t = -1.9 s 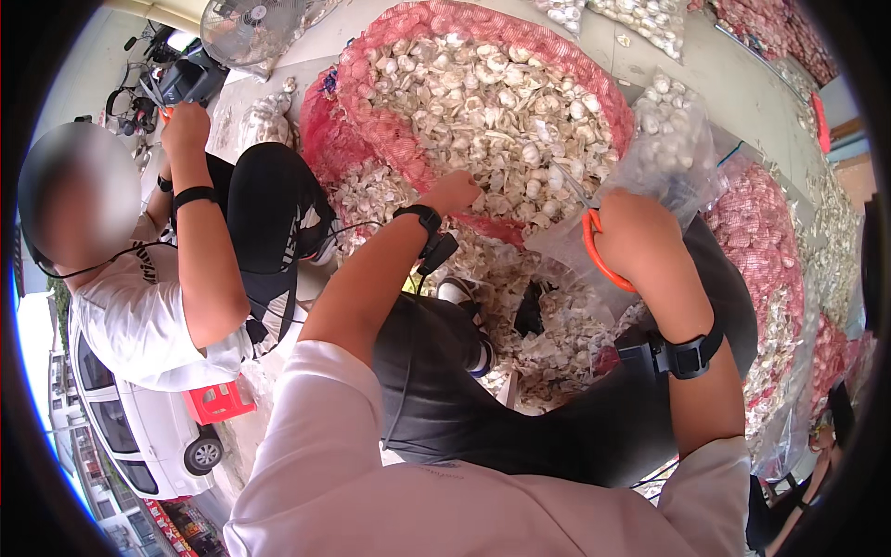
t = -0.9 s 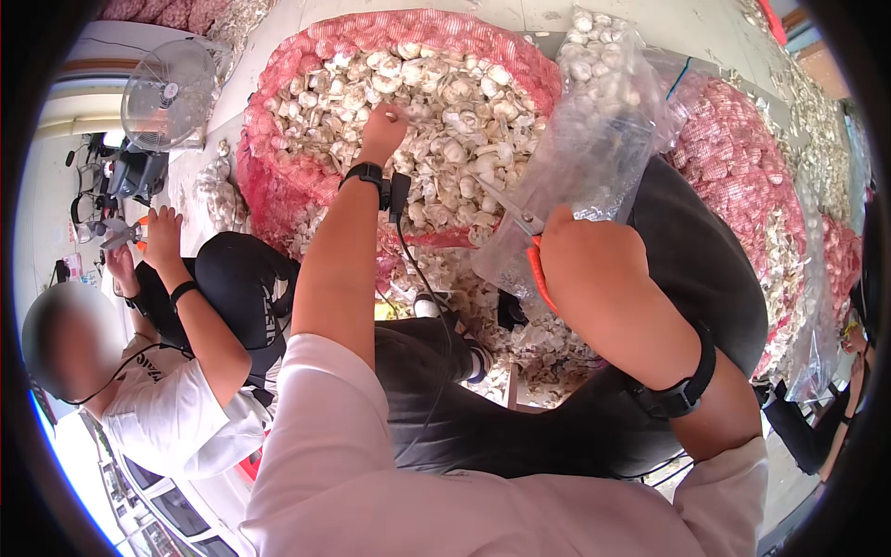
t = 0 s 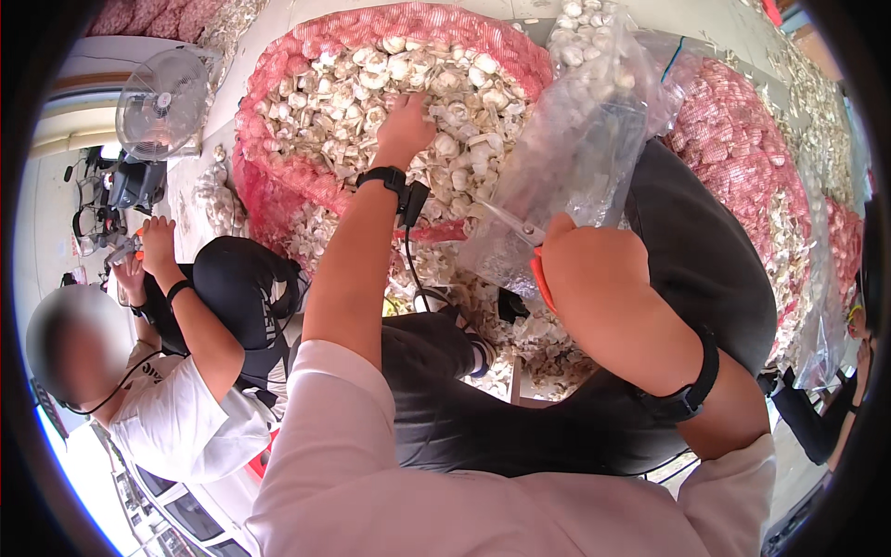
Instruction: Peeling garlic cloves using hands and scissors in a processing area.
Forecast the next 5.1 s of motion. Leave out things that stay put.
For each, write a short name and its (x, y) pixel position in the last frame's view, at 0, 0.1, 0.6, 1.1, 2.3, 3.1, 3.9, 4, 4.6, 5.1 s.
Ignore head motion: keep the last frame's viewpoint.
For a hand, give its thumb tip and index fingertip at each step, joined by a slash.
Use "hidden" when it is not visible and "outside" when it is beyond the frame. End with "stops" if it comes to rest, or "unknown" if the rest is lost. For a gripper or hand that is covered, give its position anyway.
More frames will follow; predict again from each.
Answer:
orange and yellow scissors: (539, 242) (541, 229) (477, 169) (359, 178) (398, 175) (385, 195) (389, 179) (384, 175) (387, 158) (393, 117)
white garlic bulb: hidden (424, 115) (360, 133) (268, 172) (303, 164) (301, 179) (300, 176) (300, 179) (316, 176) (359, 191)
left hand: (432, 124)/(427, 105) (433, 129)/(421, 103) (347, 116)/(364, 121) (242, 173)/(264, 150) (261, 175)/(296, 153) (255, 182)/(302, 155) (263, 177)/(298, 163) (260, 178)/(298, 164) (290, 174)/(315, 151) (353, 206)/(345, 162)
right hand: (550, 300)/(555, 250) (574, 292)/(580, 245) (484, 190)/(507, 175) (338, 215)/(389, 191) (388, 249)/(445, 167) (371, 249)/(419, 184) (381, 208)/(432, 182) (369, 211)/(425, 191) (356, 212)/(417, 177) (354, 189)/(399, 138)

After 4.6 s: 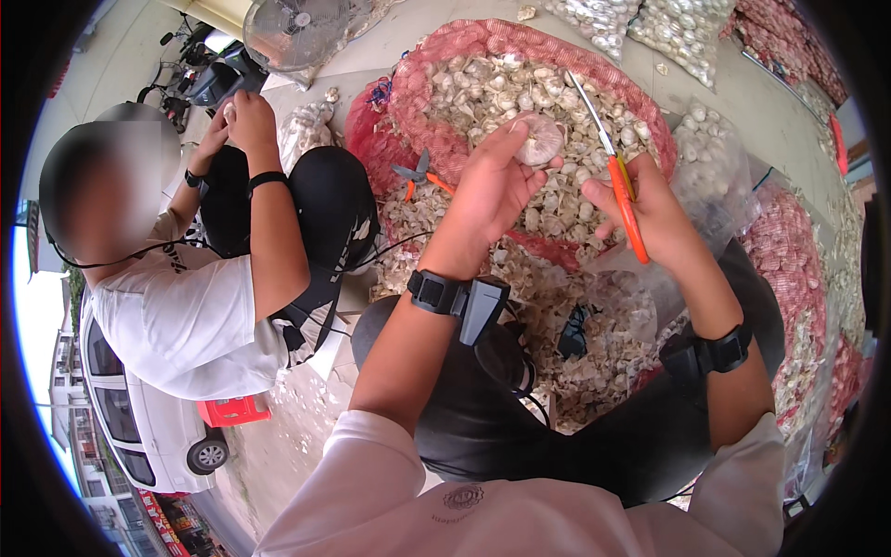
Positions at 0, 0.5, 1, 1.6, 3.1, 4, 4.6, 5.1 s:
orange and yellow scissors: (613, 157) (645, 134) (630, 137) (657, 153) (644, 133) (637, 162) (649, 141) (631, 144)
white garlic bulb: (537, 139) (588, 169) (574, 180) (602, 186) (578, 173) (594, 198) (594, 181) (575, 187)
left hand: (522, 124)/(541, 121) (583, 176)/(577, 142) (568, 183)/(570, 152) (609, 205)/(610, 168) (549, 211)/(553, 167) (586, 209)/(586, 176) (595, 207)/(585, 153) (588, 216)/(569, 163)
right hand: (581, 182)/(613, 184) (604, 163)/(626, 149) (588, 173)/(611, 158) (620, 182)/(637, 171) (610, 160)/(613, 167) (602, 189)/(620, 183) (610, 170)/(624, 164) (591, 176)/(606, 169)

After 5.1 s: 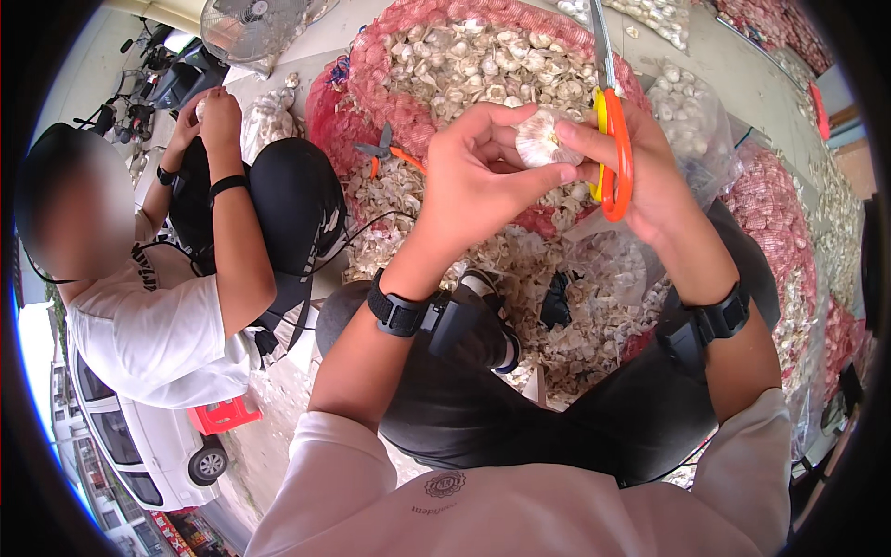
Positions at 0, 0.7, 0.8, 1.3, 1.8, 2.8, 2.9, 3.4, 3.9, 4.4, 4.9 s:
orange and yellow scissors: (607, 92) (646, 117) (651, 123) (658, 146) (631, 158) (564, 133) (570, 131) (631, 114) (588, 120) (596, 117) (627, 127)
white garlic bulb: (547, 141) (587, 157) (595, 161) (548, 110) (531, 96) (474, 83) (483, 90) (550, 123) (556, 149) (550, 149) (574, 162)
left hand: (565, 170)/(538, 115) (597, 190)/(582, 126) (601, 197)/(589, 134) (566, 138)/(541, 88) (551, 116)/(522, 77) (507, 102)/(466, 71) (512, 105)/(474, 74) (569, 149)/(542, 102) (576, 177)/(555, 129) (566, 183)/(548, 132) (584, 198)/(569, 142)
right hand: (565, 125)/(581, 122) (607, 144)/(616, 139) (617, 144)/(623, 141) (623, 177)/(667, 159) (608, 197)/(661, 152) (536, 166)/(602, 146) (541, 164)/(607, 145) (598, 142)/(635, 120) (570, 148)/(604, 117) (570, 144)/(599, 119) (601, 155)/(626, 131)

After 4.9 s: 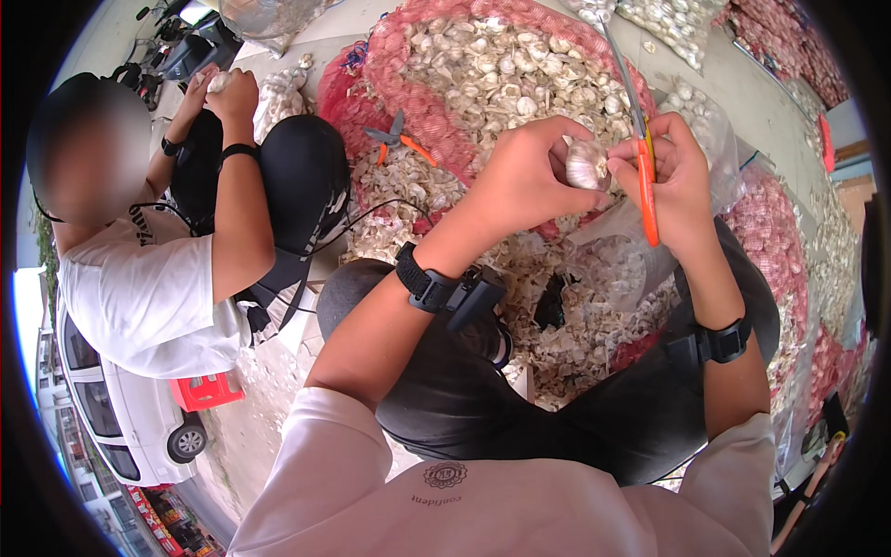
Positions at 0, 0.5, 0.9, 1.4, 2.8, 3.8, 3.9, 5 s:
orange and yellow scissors: (642, 136) (635, 169) (688, 134) (625, 113) (647, 120) (635, 101) (631, 101) (660, 117)
white garlic bulb: (588, 164) (603, 182) (602, 163) (561, 119) (574, 131) (565, 134) (566, 136) (581, 143)
left hand: (594, 200)/(584, 145) (599, 214)/(596, 167) (600, 198)/(608, 143) (551, 143)/(567, 80) (547, 142)/(580, 97) (549, 155)/(566, 96) (551, 157)/(568, 99) (571, 165)/(587, 103)
right hand: (614, 160)/(640, 140) (623, 185)/(648, 164) (660, 161)/(676, 149) (608, 143)/(630, 132) (624, 154)/(642, 132) (600, 136)/(608, 117) (600, 137)/(605, 118) (618, 144)/(639, 135)

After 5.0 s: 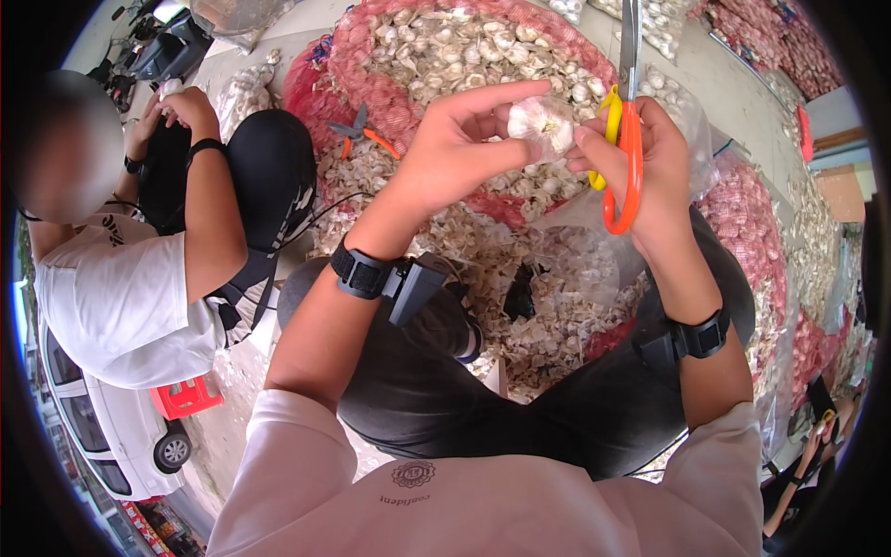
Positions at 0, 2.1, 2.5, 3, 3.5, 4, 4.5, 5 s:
orange and yellow scissors: (626, 100) (611, 75) (624, 82) (651, 111) (674, 127) (643, 102) (639, 94) (671, 120)
white garlic bulb: (542, 128) (527, 109) (532, 115) (557, 139) (585, 151) (554, 136) (547, 131) (577, 138)
left hand: (530, 151)/(548, 87) (513, 131)/(515, 85) (517, 137)/(519, 88) (534, 143)/(547, 108) (562, 164)/(564, 127) (529, 147)/(527, 119) (506, 134)/(508, 117) (558, 157)/(550, 136)
right hand: (580, 129)/(604, 119) (543, 107)/(555, 95) (546, 116)/(571, 96) (572, 145)/(596, 120) (599, 154)/(622, 130) (557, 146)/(587, 122) (559, 133)/(579, 109) (581, 147)/(612, 126)

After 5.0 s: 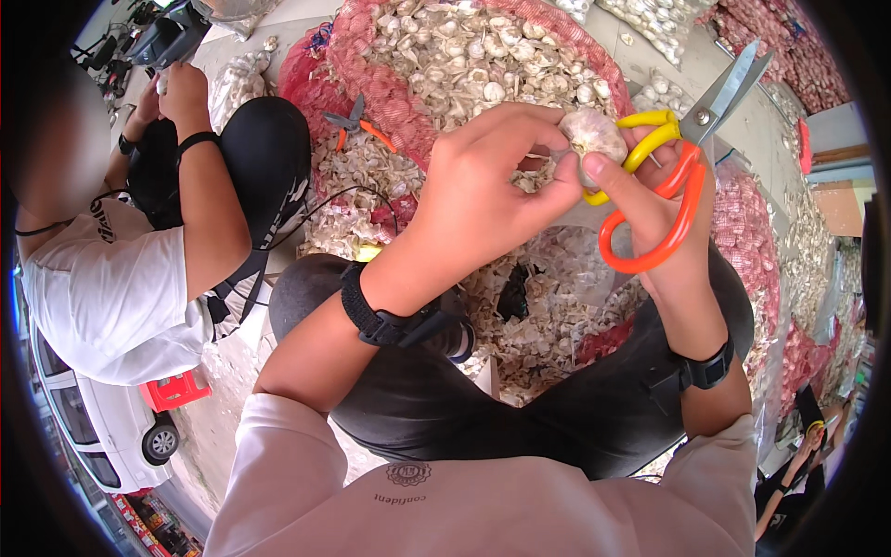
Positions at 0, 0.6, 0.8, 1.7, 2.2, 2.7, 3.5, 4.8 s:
orange and yellow scissors: (689, 134) (666, 123) (657, 118) (660, 119) (650, 174) (621, 177) (614, 182) (617, 189)
white garlic bulb: (592, 145) (563, 133) (552, 129) (573, 151) (513, 119) (500, 114) (504, 119) (512, 122)
left hand: (571, 164)/(564, 141) (539, 149)/(531, 142) (526, 145)/(518, 141) (574, 196)/(563, 104) (530, 150)/(508, 90) (518, 144)/(490, 89) (511, 146)/(492, 89) (518, 148)/(501, 90)
right hand: (597, 156)/(627, 135) (565, 154)/(606, 128) (553, 151)/(596, 124) (605, 150)/(600, 126) (605, 214)/(646, 158) (606, 218)/(651, 150) (600, 223)/(644, 156) (608, 236)/(637, 171)

